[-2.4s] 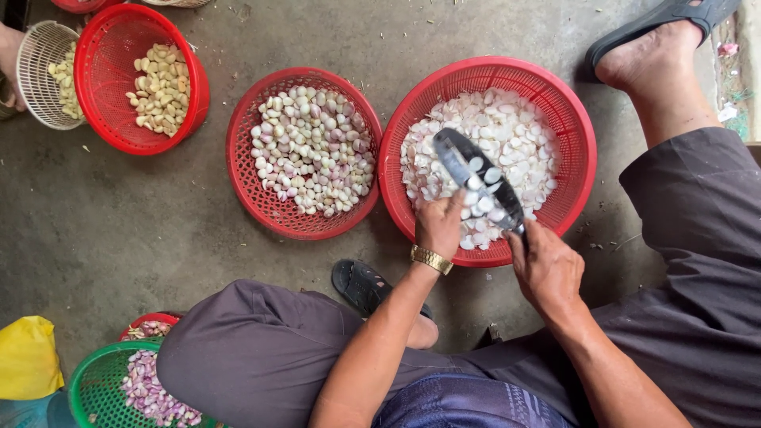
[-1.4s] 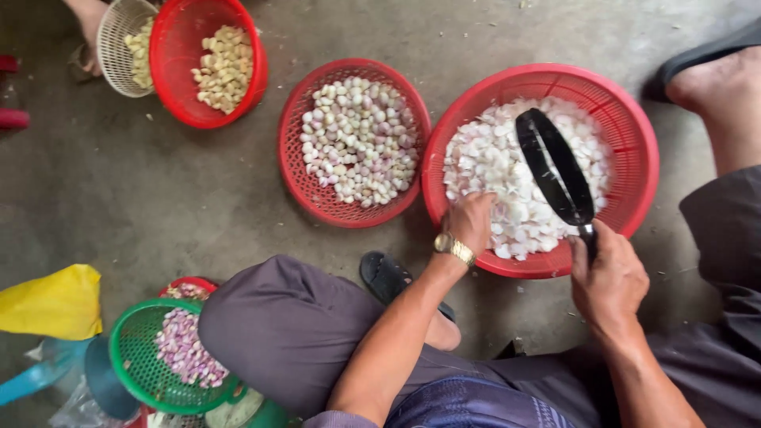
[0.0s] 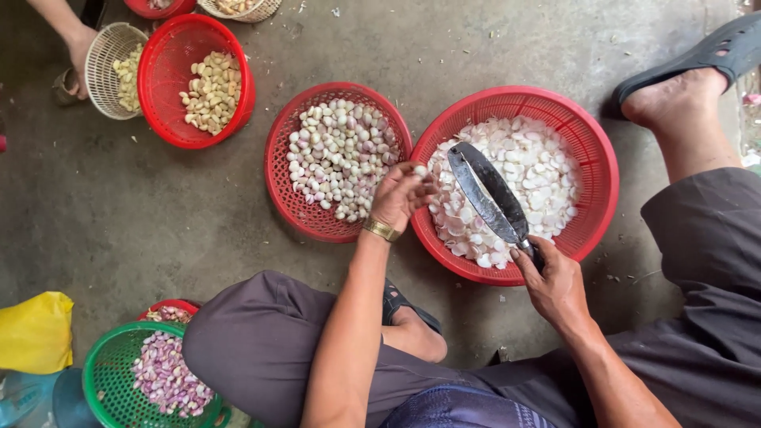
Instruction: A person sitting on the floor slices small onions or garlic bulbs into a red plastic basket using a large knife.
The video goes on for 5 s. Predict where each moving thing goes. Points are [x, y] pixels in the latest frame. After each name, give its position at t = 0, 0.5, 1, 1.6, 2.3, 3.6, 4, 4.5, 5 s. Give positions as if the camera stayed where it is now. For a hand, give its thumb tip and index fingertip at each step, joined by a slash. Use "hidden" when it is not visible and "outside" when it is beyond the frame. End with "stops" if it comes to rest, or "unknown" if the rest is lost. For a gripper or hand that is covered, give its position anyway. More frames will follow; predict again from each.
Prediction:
large slotted slicing knife: [490, 195] [500, 190] [482, 218] [503, 196] [494, 205] [496, 203] [481, 220] [491, 206] [490, 213]
small peeled shallot: [420, 171] [455, 194] hidden hidden hidden hidden hidden hidden hidden
left hand: [418, 176]/[417, 165] [460, 196]/[461, 188] [435, 177]/[451, 183] [483, 201]/[489, 213] [477, 192]/[476, 203] [381, 162]/[397, 171] [439, 174]/[459, 177] [469, 190]/[472, 212] [471, 187]/[465, 204]
right hand: [514, 253]/[526, 241] [519, 249]/[532, 240] [510, 266]/[522, 257] [525, 250]/[534, 250] [520, 258]/[531, 259] [518, 258]/[527, 256] [511, 268]/[523, 258] [518, 260]/[530, 251] [520, 266]/[530, 262]

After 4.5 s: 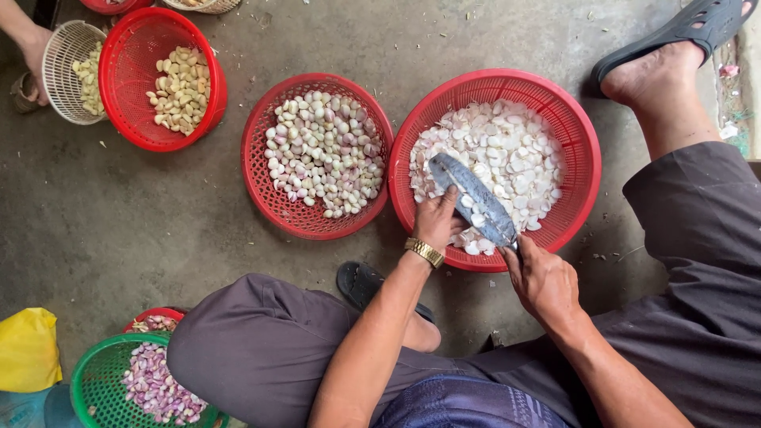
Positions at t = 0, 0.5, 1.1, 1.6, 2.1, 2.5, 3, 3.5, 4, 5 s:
large slotted slicing knife: [474, 200] [474, 207] [478, 205] [494, 191] [492, 196] [483, 196] [491, 191] [474, 209] [472, 206] [491, 189]
left hand: [451, 186]/[457, 207] [453, 183]/[448, 201] [454, 193]/[452, 204] [412, 184]/[415, 180] [334, 218]/[331, 218] [363, 168]/[367, 169] [435, 183]/[437, 182] [450, 183]/[453, 192] [449, 181]/[452, 194] [477, 193]/[480, 203]

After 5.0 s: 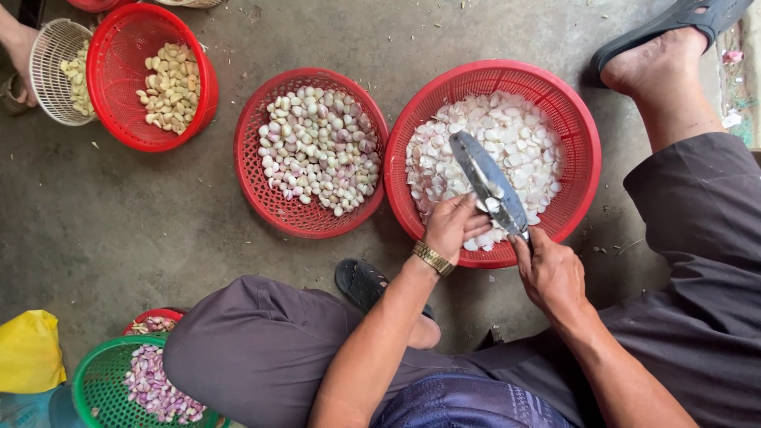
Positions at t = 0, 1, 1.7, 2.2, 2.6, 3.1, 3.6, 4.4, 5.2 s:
large slotted slicing knife: [490, 184] [480, 198] [481, 198] [477, 192] [488, 186] [480, 198] [516, 176] [496, 181] [485, 181]
left hand: [475, 189]/[479, 199] [456, 171]/[453, 183] [463, 170]/[458, 201] [469, 192]/[464, 207] [473, 191]/[480, 198] [456, 176]/[461, 202] [477, 218]/[469, 216] [337, 193]/[336, 186] [459, 195]/[470, 196]
right hand: [515, 241]/[525, 241] [510, 255]/[519, 251] [511, 252]/[523, 246] [507, 245]/[518, 242] [512, 240]/[523, 240] [511, 252]/[522, 247] [535, 238]/[545, 238] [517, 242]/[529, 237] [507, 238]/[518, 238]

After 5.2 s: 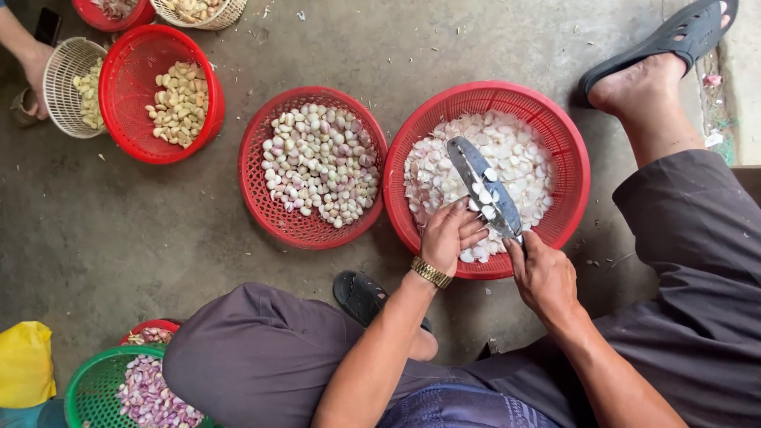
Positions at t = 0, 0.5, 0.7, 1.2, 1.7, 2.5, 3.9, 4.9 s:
large slotted slicing knife: [486, 188] [475, 212] [481, 199] [477, 204] [487, 198] [461, 201] [473, 210] [484, 194]
left hand: [461, 201]/[471, 202] [454, 180]/[453, 194] [458, 189]/[458, 212] [457, 192]/[459, 207] [353, 172]/[355, 168] [406, 167]/[411, 169] [463, 198]/[459, 200] [348, 187]/[345, 183]
right hand: [508, 243]/[518, 244] [503, 266]/[514, 265] [510, 254]/[519, 251] [507, 258]/[518, 253] [531, 249]/[537, 225] [499, 253]/[505, 246] [506, 261]/[521, 268] [511, 247]/[524, 246]

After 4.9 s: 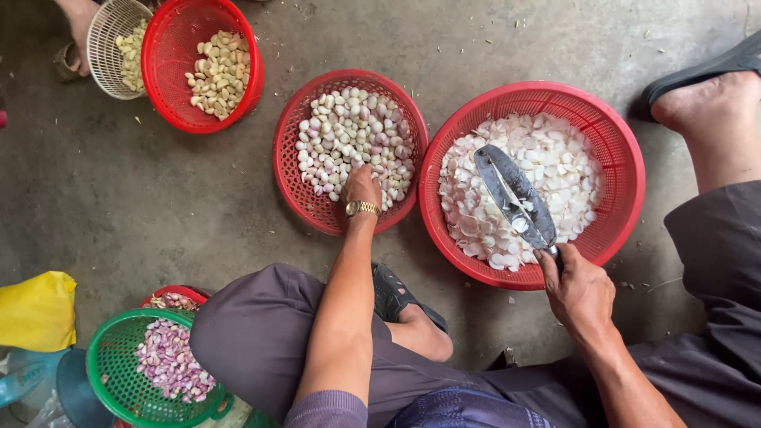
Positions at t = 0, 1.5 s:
left hand: [375, 178]/[372, 174] [487, 191]/[488, 207]

